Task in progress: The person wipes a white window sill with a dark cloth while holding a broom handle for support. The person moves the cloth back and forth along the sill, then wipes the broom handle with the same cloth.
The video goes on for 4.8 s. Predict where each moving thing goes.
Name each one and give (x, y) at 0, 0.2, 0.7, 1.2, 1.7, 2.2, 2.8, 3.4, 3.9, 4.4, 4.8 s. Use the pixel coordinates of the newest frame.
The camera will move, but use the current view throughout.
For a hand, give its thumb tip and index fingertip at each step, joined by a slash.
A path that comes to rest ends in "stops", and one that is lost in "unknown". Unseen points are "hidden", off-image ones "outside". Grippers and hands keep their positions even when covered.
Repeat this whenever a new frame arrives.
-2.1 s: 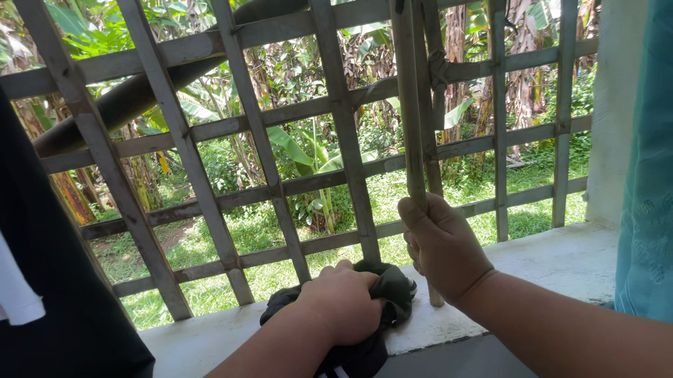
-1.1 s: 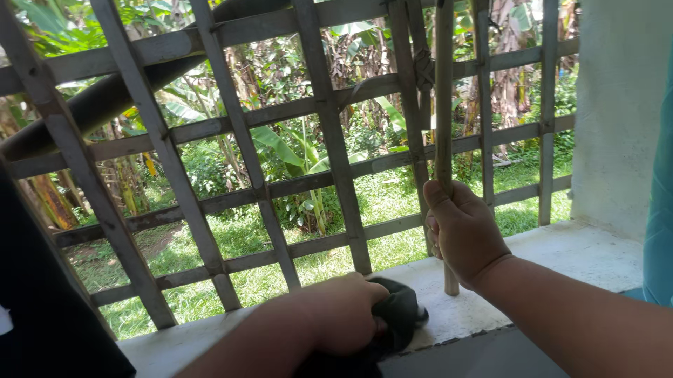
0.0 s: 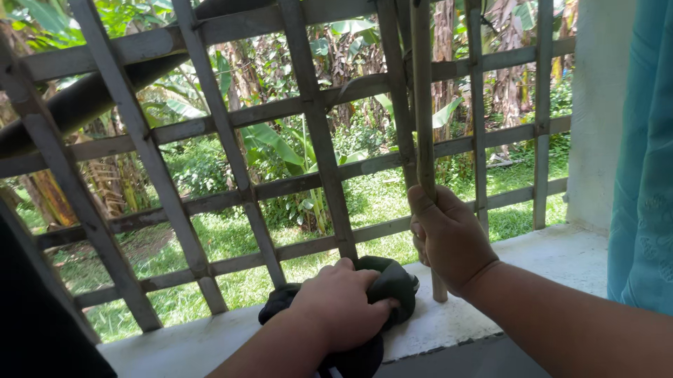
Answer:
dark cloth with white stripes: (384, 299) (373, 322) (339, 304) (324, 273) (382, 339) (295, 333) (345, 352) outside outside outside outside
wooden broom handle: (425, 150) (425, 155) (423, 170) (421, 170) (425, 172) (431, 176) (423, 182) (409, 176) (420, 173) (427, 166) (424, 169)
left hand: (391, 308)/(375, 291) (384, 328)/(377, 306) (364, 306)/(347, 273) (365, 254)/(362, 232) (412, 318)/(401, 298) (320, 294)/(296, 280) (372, 327)/(349, 324) (218, 348)/(206, 344) (264, 349)/(245, 349) (287, 364)/(277, 360) (273, 369)/(266, 362)
right hand: (414, 189)/(416, 213) (413, 188)/(418, 212) (409, 188)/(414, 210) (409, 185)/(415, 206) (414, 186)/(418, 208) (418, 184)/(424, 208) (412, 190)/(414, 212) (398, 194)/(400, 213) (408, 192)/(415, 213) (414, 189)/(424, 210) (408, 190)/(413, 205)

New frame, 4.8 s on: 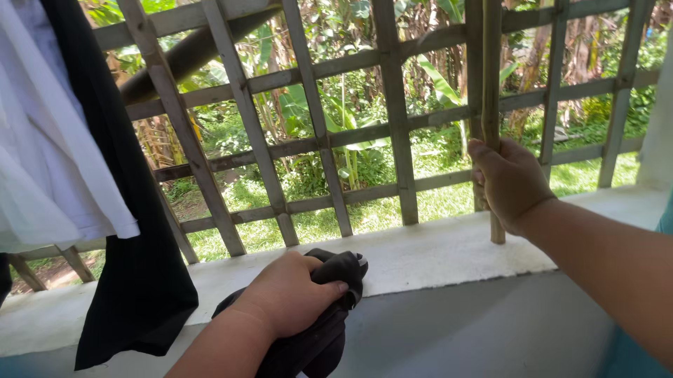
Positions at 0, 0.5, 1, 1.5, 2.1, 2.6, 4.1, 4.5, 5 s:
dark cloth with white stripes: (324, 320) (276, 318) (350, 310) (376, 316) (362, 325) (473, 277) (381, 309) (413, 262) (381, 299)
wooden broom handle: (490, 122) (494, 125) (491, 109) (514, 97) (549, 93) (569, 103) (538, 120) (527, 123) (532, 115)
left hand: (341, 291)/(332, 288) (307, 282)/(285, 267) (365, 287)/(344, 281) (393, 283)/(369, 278) (383, 282)/(359, 276) (499, 243)/(474, 229) (415, 277)/(398, 267) (435, 223)/(422, 208) (403, 289)/(399, 273)
right hand: (471, 143)/(475, 158) (476, 137)/(477, 153) (478, 140)/(481, 165) (510, 127)/(513, 163) (542, 106)/(543, 142) (562, 121)/(565, 156) (532, 125)/(529, 162) (521, 128)/(519, 160) (526, 128)/(529, 161)

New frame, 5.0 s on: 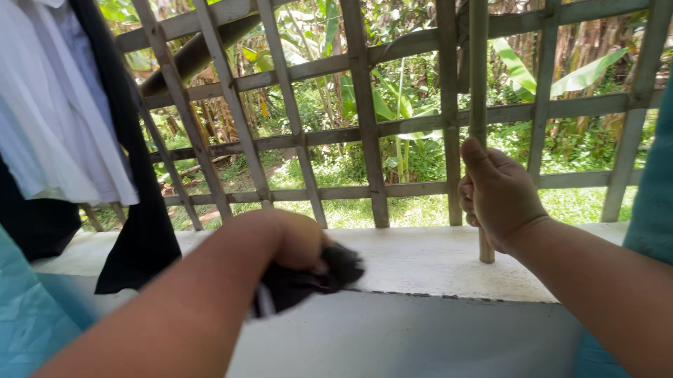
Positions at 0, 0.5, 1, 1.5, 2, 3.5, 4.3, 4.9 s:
dark cloth with white stripes: (305, 278) (342, 276) (364, 271) (336, 223) (376, 233) (340, 262) (364, 288) (360, 289)
wooden broom handle: (477, 130) (477, 126) (465, 133) (457, 137) (461, 127) (458, 133) (456, 132) (457, 126)
left hand: (322, 273)/(335, 260) (362, 254)/(364, 239) (377, 250)/(380, 238) (341, 186)/(340, 166) (377, 212)/(384, 196) (350, 240)/(350, 236) (381, 263)/(392, 249) (398, 269)/(375, 243)
right hand: (468, 142)/(471, 175) (464, 141)/(468, 174) (442, 146)/(447, 171) (430, 165)/(439, 177) (436, 165)/(444, 179) (433, 167)/(440, 178) stops

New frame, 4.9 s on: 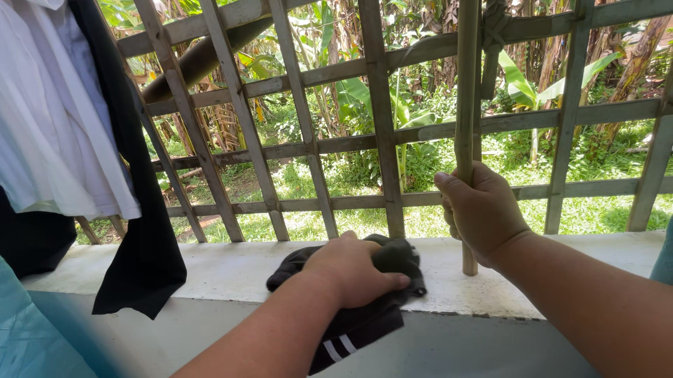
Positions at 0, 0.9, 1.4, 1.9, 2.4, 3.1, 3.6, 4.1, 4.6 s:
dark cloth with white stripes: (368, 305) (311, 281) (357, 301) (260, 288) (342, 291) (381, 293) (294, 296) (281, 301) (380, 301)
wooden broom handle: (465, 136) (467, 140) (461, 139) (455, 143) (466, 144) (460, 145) (467, 144) (440, 139) (447, 135)
left hand: (407, 284)/(382, 256) (321, 260)/(315, 252) (383, 272)/(374, 261) (278, 256)/(265, 247) (379, 257)/(367, 244) (418, 265)/(404, 254) (317, 258)/(311, 252) (296, 264)/(292, 258) (410, 273)/(411, 255)
right hand: (439, 175)/(447, 187) (440, 175)/(451, 190) (438, 176)/(448, 189) (430, 174)/(440, 187) (441, 176)/(450, 189) (439, 177)/(448, 188) (442, 177)/(450, 188) (415, 162)/(425, 187) (423, 165)/(434, 189)

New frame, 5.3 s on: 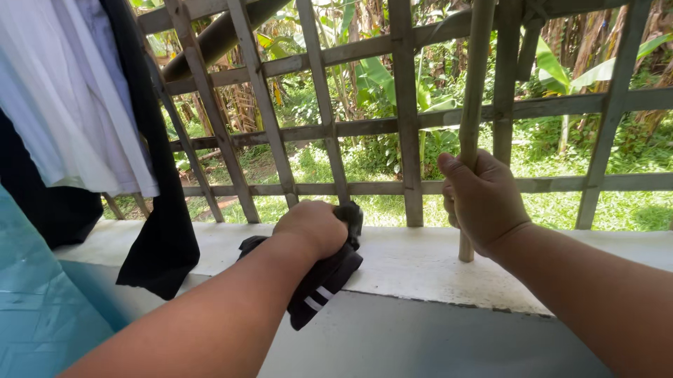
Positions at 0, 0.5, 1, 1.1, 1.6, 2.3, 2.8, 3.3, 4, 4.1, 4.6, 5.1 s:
dark cloth with white stripes: (328, 268) (369, 295) (307, 279) (316, 277) (339, 283) (222, 292) (297, 303) (202, 288) (284, 287) (275, 284) (228, 271) (279, 303)
wooden broom handle: (469, 131) (474, 128) (467, 133) (466, 133) (467, 129) (407, 129) (388, 140) (381, 140) (390, 137) (396, 140) (385, 145) (385, 140)
left hand: (341, 225)/(339, 224) (396, 259)/(391, 246) (318, 246)/(322, 236) (327, 241)/(331, 227) (350, 245)/(342, 238) (233, 252)/(231, 250) (315, 263)/(316, 252) (208, 246)/(210, 243) (306, 257)/(320, 245) (292, 252)/(311, 240) (237, 240)/(249, 230) (297, 271)/(317, 255)
right hand: (442, 158)/(451, 175) (446, 157)/(453, 173) (440, 159)/(448, 176) (440, 158)/(447, 174) (440, 158)/(446, 173) (382, 150)/(386, 172) (363, 166)/(371, 185) (358, 169)/(366, 185) (369, 161)/(378, 181) (371, 161)/(378, 179) (363, 163)/(370, 180) (364, 162)/(372, 183)

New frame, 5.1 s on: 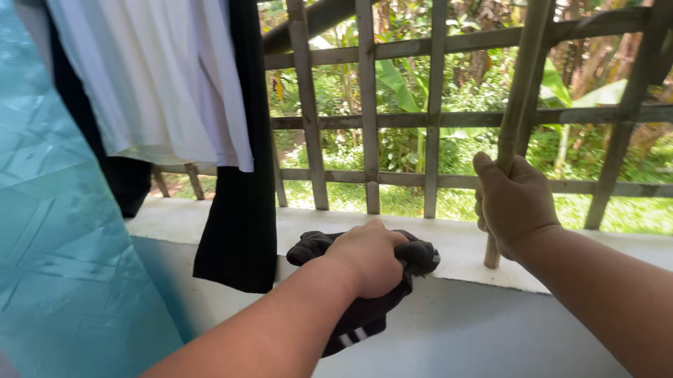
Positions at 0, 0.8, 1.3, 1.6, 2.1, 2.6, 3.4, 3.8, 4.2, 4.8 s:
dark cloth with white stripes: (373, 297) (326, 295) (305, 274) (265, 276) (304, 267) (305, 258) (360, 284) (307, 259) (240, 243) (288, 270)
wooden broom handle: (509, 133) (483, 121) (432, 120) (409, 132) (419, 139) (449, 128) (452, 138) (452, 139) (444, 137) (448, 135)
left hand: (397, 265)/(411, 249) (341, 256)/(346, 246) (329, 237)/(323, 226) (278, 235)/(281, 231) (326, 236)/(316, 232) (316, 226)/(310, 221) (376, 246)/(384, 242) (342, 231)/(339, 226) (275, 223)/(252, 210) (324, 248)/(326, 240)
right hand: (479, 155)/(485, 178) (470, 121)/(462, 162) (418, 126)/(411, 168) (397, 139)/(395, 178) (407, 139)/(401, 178) (436, 119)/(434, 161) (441, 140)/(437, 175) (438, 145)/(435, 176) (431, 146)/(430, 175) (432, 145)/(432, 171)

